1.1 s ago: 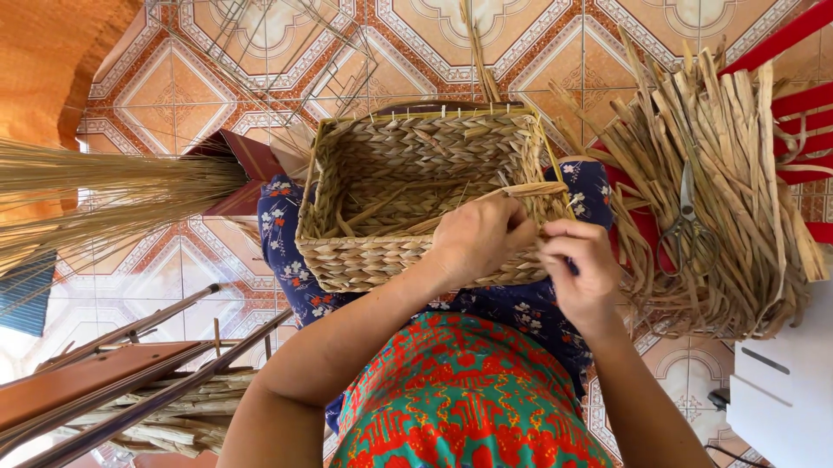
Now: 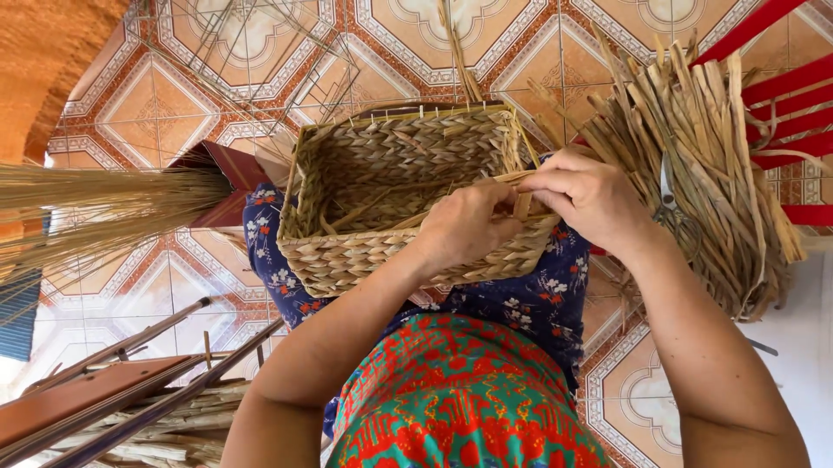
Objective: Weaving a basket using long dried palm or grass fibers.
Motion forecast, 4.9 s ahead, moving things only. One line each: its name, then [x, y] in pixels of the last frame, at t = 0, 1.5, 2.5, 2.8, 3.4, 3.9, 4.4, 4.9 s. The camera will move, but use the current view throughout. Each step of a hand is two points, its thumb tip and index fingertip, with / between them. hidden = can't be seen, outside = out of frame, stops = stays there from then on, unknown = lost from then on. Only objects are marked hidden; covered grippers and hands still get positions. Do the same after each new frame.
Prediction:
left hand: [522, 224]/[512, 209] [511, 218]/[502, 222] [510, 249]/[526, 226] [523, 231]/[522, 216] [524, 230]/[513, 227] [516, 215]/[503, 216] stops
right hand: [536, 193]/[526, 182] [535, 221]/[533, 210] [532, 256]/[540, 254] [530, 191]/[536, 186] [558, 219]/[537, 200] [656, 226]/[673, 217] [652, 232]/[672, 226] [647, 226]/[676, 217]

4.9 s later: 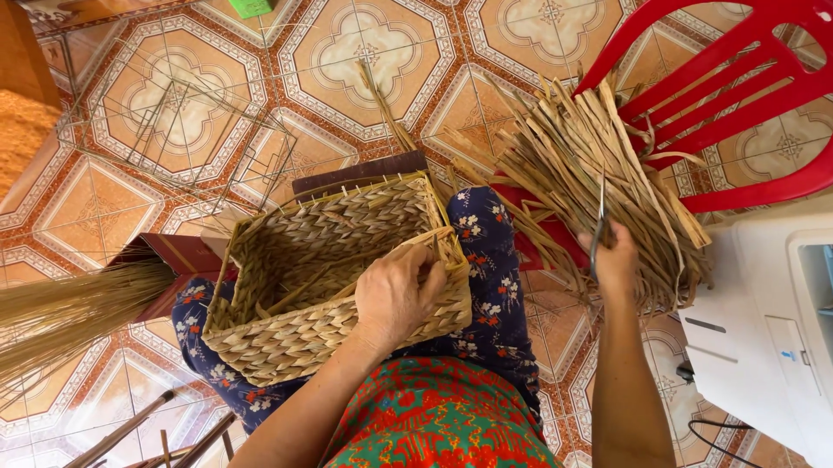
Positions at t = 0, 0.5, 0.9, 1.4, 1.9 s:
metal scissors: [601, 224] [551, 155] [609, 148] [586, 152] [546, 193]
single long dried fiber strip: hidden hidden [547, 106] [468, 108] [403, 136]
left hand: [437, 263]/[426, 269] [433, 269]/[428, 266] [409, 247]/[408, 235] [492, 237]/[496, 210] [461, 182]/[474, 188]
right hand: [579, 237]/[602, 224] [555, 177]/[568, 161] [581, 166]/[591, 148] [551, 192]/[560, 163] [522, 234]/[529, 197]

